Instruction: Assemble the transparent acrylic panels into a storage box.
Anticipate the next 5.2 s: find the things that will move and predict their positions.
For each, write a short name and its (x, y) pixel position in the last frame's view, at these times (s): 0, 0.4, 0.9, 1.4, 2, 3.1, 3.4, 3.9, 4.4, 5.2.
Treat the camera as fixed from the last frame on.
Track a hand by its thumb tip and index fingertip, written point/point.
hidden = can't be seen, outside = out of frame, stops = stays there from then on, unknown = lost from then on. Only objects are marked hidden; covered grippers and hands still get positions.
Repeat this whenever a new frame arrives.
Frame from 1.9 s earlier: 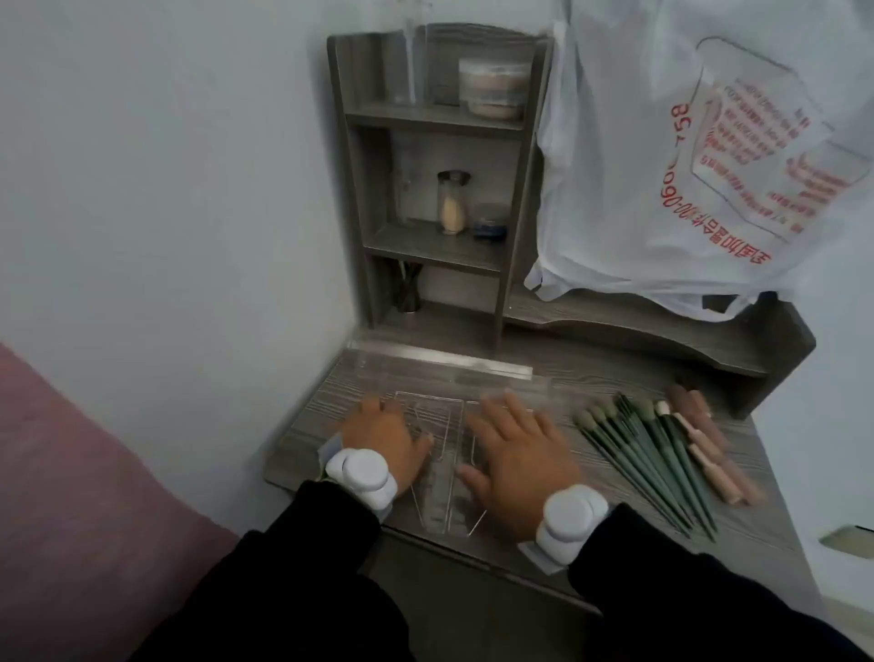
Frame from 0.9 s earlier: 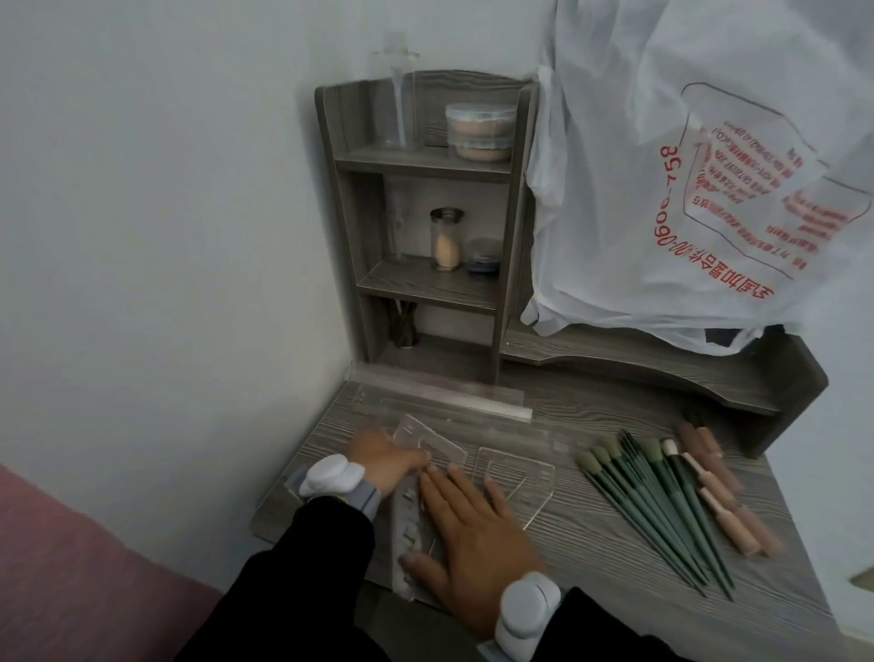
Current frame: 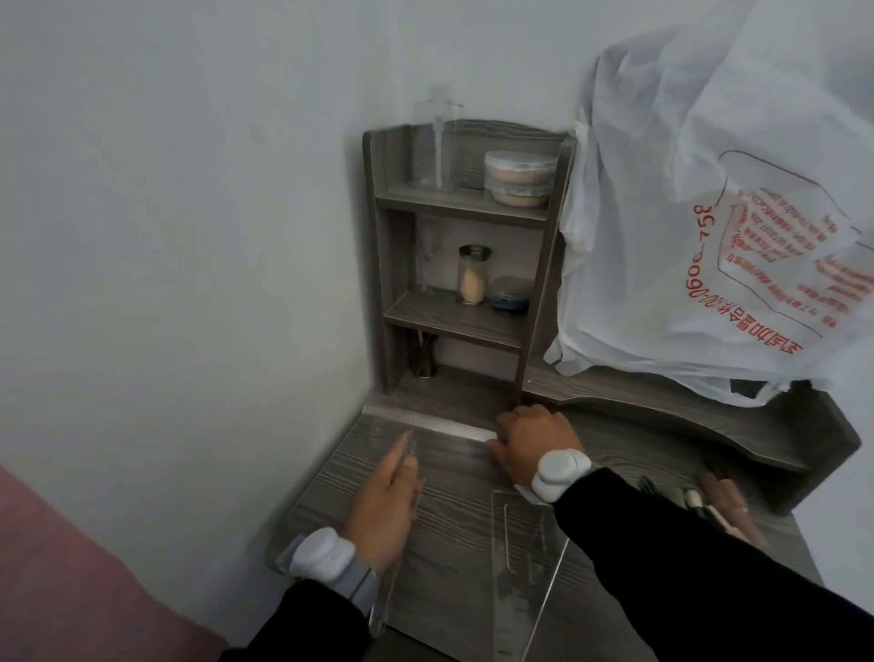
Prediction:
clear acrylic tapered side panel: (395, 530) (389, 531) (391, 534) (378, 527) (379, 534) (380, 526) stops
long clear acrylic shelf tray: (448, 427) (449, 433) (451, 454) (499, 454) (495, 463) stops
left hand: (410, 456)/(411, 425) (405, 448)/(408, 424) (403, 461)/(409, 427) (401, 446)/(409, 425) (396, 438)/(417, 438) (389, 420)/(421, 436) (393, 425)/(418, 439) (400, 418)/(416, 441) stops
right hand: (489, 438)/(501, 434) (486, 447)/(507, 434) (502, 448)/(507, 435) (566, 482)/(546, 435) (548, 484)/(530, 441) (554, 478)/(536, 436) (549, 480)/(531, 438) stops

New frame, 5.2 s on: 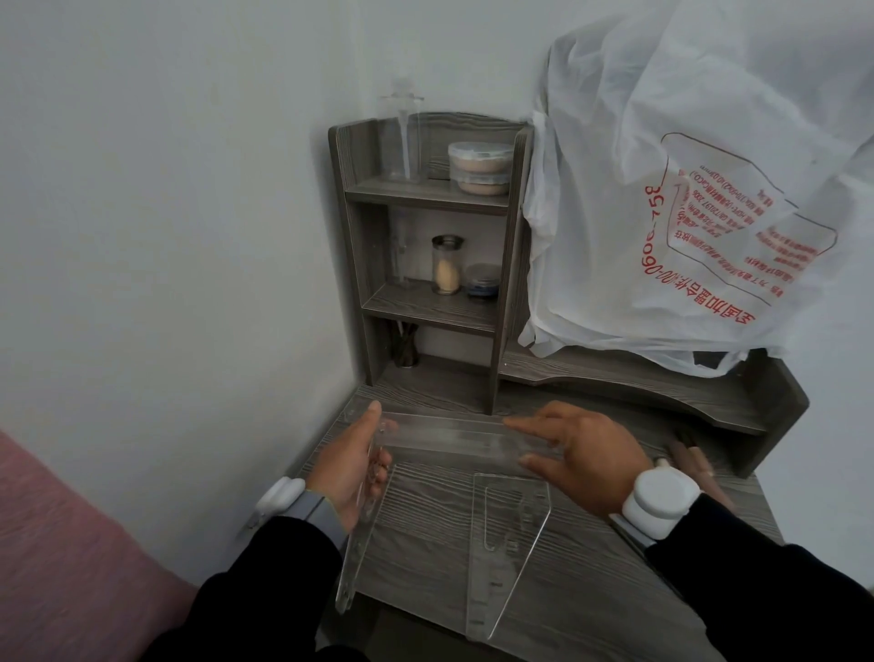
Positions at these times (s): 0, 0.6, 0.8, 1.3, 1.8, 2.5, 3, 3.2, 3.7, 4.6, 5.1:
clear acrylic tapered side panel: (503, 543) (503, 543) (503, 543) (503, 543) (503, 548) (519, 533) (586, 559) (607, 552) (613, 490) (667, 396) (679, 407)
long clear acrylic shelf tray: (467, 440) (467, 441) (469, 441) (491, 447) (505, 445) (497, 435) (492, 431) (486, 427) stops
left hand: (377, 401)/(400, 425) (382, 416)/(390, 430) (387, 411)/(396, 428) (484, 455)/(472, 419) (485, 449)/(471, 422) (481, 443)/(467, 417) (473, 437)/(460, 416) stops
right hand: (520, 457)/(502, 416) (514, 454)/(493, 414) (518, 458)/(497, 418) (521, 463)/(505, 419) (457, 511)/(487, 482) (483, 494)/(492, 484) (569, 483)/(553, 475) (592, 475)/(572, 469) (650, 444)/(637, 433) (694, 404)/(720, 353) (752, 397)/(733, 369)

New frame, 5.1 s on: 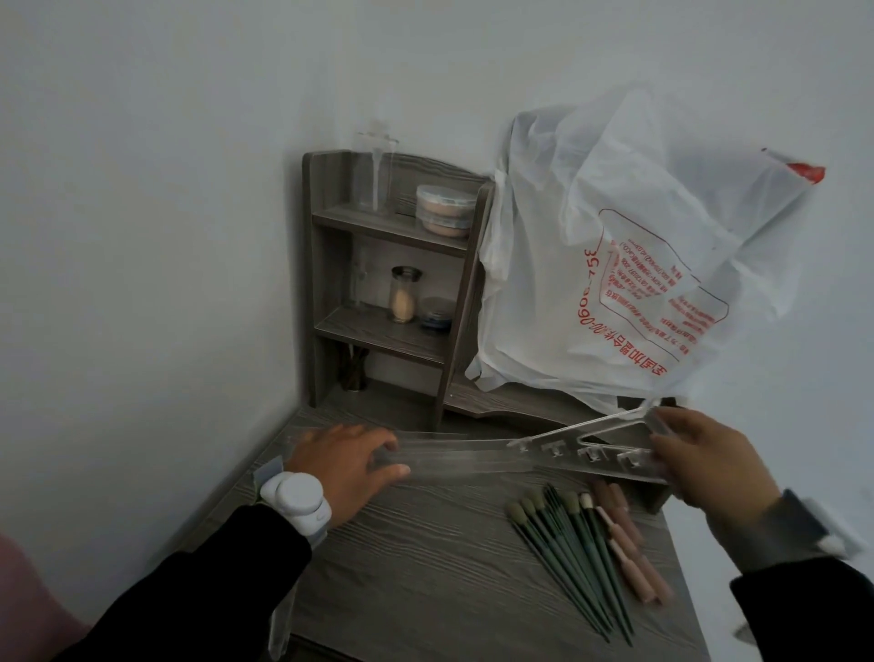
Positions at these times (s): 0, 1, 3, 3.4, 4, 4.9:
clear acrylic tapered side panel: (601, 446) (529, 516) (438, 559) (453, 567) (473, 555) (510, 533)
right hand: (659, 440)/(646, 415) (527, 452)/(521, 450) (429, 506)/(451, 504) (454, 504)/(467, 495) (463, 494)/(475, 489) (527, 439)/(504, 465)

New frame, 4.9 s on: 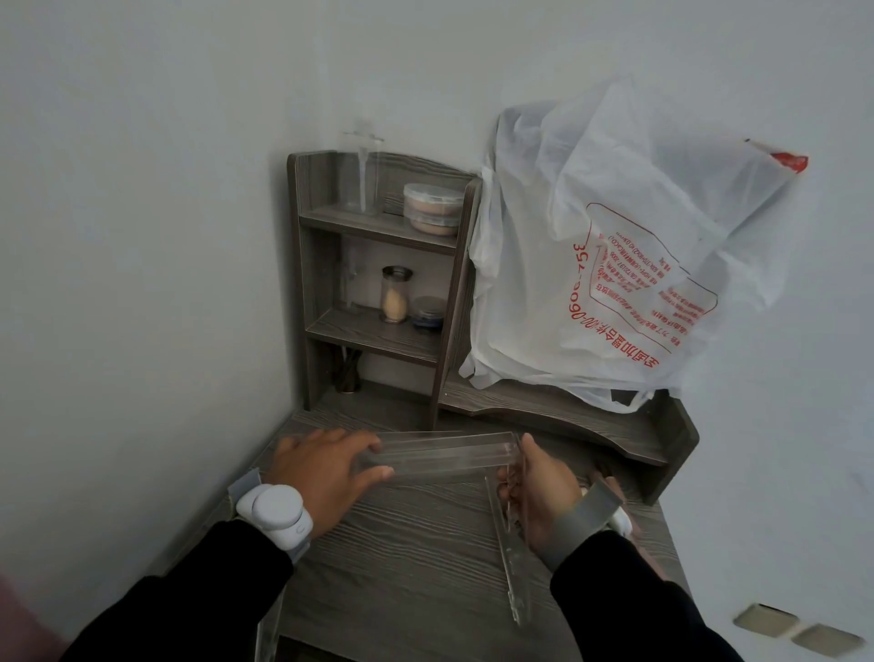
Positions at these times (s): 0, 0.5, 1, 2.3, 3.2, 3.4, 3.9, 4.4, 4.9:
clear acrylic tapered side panel: (277, 553) (269, 557) (262, 563) (259, 565) (257, 566) (257, 567) (255, 568) (251, 571) (271, 518)
clear acrylic tapered side panel: (509, 530) (523, 532) (512, 527) (513, 539) (510, 538) (507, 542) (513, 541) (507, 545) (508, 552)
long clear acrylic shelf tray: (412, 455) (404, 456) (395, 465) stops
left hand: (391, 463)/(382, 440) (390, 468)/(380, 440) (387, 469)/(377, 441) (380, 467)/(371, 444) (381, 469)/(372, 446) (380, 469)/(371, 445) (379, 471)/(370, 448) (380, 473)/(371, 452) (463, 472)/(467, 435)
right hand: (523, 435)/(502, 461) (506, 440)/(500, 464) (503, 435)/(497, 458) (506, 450)/(495, 463) (509, 448)/(496, 465) (505, 450)/(493, 463) (504, 448)/(496, 465) (499, 444)/(491, 467) (496, 453)/(490, 462)

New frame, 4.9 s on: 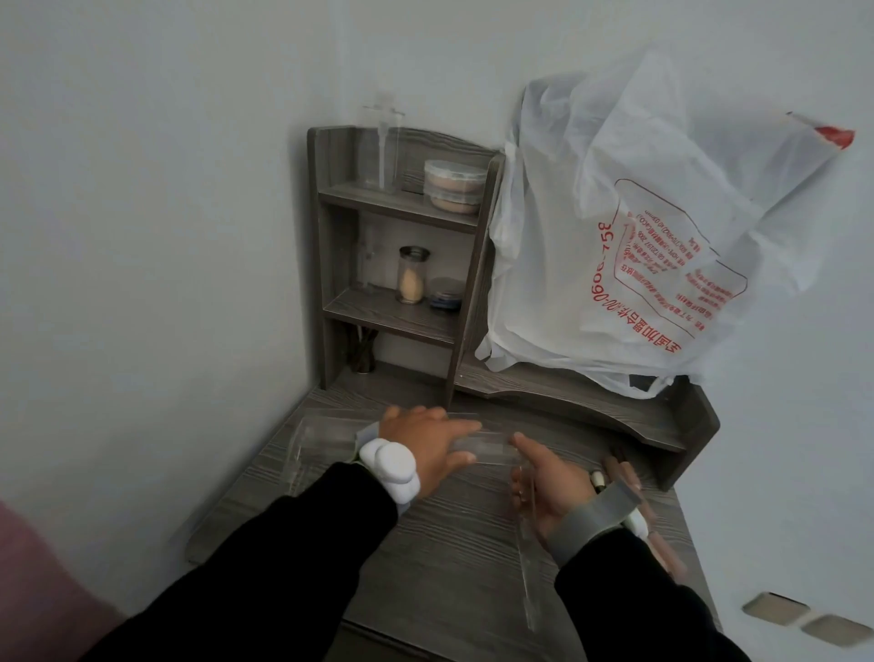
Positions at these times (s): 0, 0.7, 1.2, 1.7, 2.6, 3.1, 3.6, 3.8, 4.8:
clear acrylic tapered side panel: (289, 491) (280, 492) (277, 507) (268, 523) (282, 496) (278, 498) stops
long clear acrylic shelf tray: hidden hidden (433, 419) (417, 424) (428, 379) (404, 430) (408, 437) (409, 439) (418, 466)
left hand: (478, 453)/(482, 416) (501, 459)/(506, 419) (354, 419)/(349, 378) (341, 435)/(355, 404) (317, 404)/(317, 379) (295, 381)/(311, 400) (306, 407)/(311, 421) (275, 392)/(290, 408) (305, 452)/(314, 433)
right hand: (511, 434)/(504, 444) (506, 436)/(501, 439) (489, 394)/(482, 399) (450, 411)/(456, 408) (481, 403)/(486, 370) (457, 447)/(454, 443) (376, 469)/(376, 463) (387, 471)/(390, 474) (384, 474)/(375, 477)

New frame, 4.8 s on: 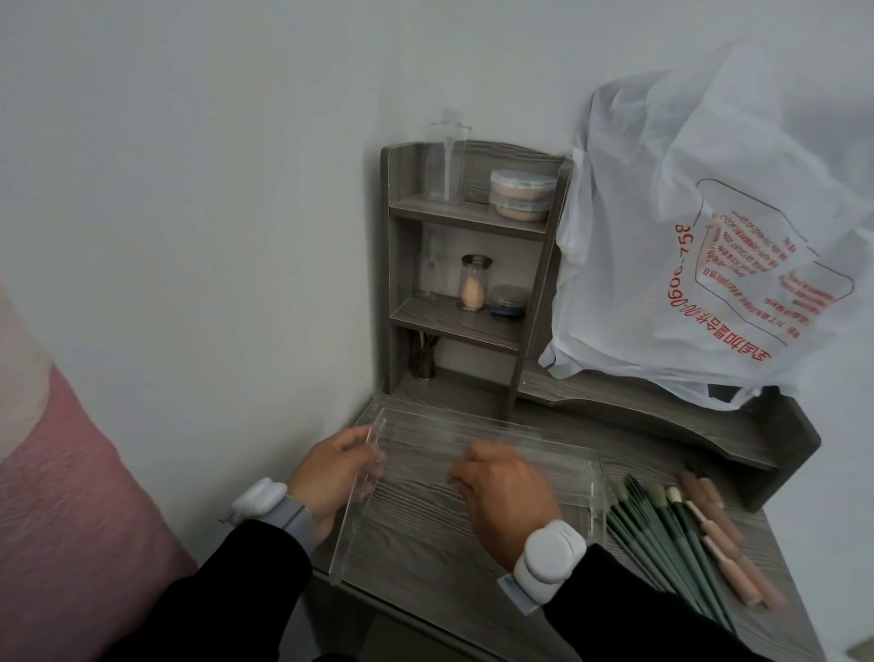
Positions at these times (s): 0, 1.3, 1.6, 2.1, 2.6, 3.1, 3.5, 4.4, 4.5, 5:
long clear acrylic shelf tray: hidden (463, 422) (463, 422) (463, 422) (463, 422) (458, 414) (443, 413) (493, 465) (504, 501) (489, 516)
left hand: (379, 453)/(386, 435) (370, 457)/(375, 445) (372, 456)/(374, 442) (366, 454)/(370, 445) (376, 455)/(377, 442) (393, 454)/(394, 447) (379, 441)/(374, 436) (345, 462)/(359, 465) (348, 467)/(363, 472) (354, 471)/(371, 478)
right hand: (455, 478)/(446, 480) (447, 511)/(442, 500) (465, 497)/(459, 490) (537, 526)/(520, 502) (541, 525)/(530, 506) (478, 396)/(477, 401) (460, 410)/(464, 404) (536, 492)/(521, 485) (527, 518)/(510, 513) (493, 557)/(487, 558)

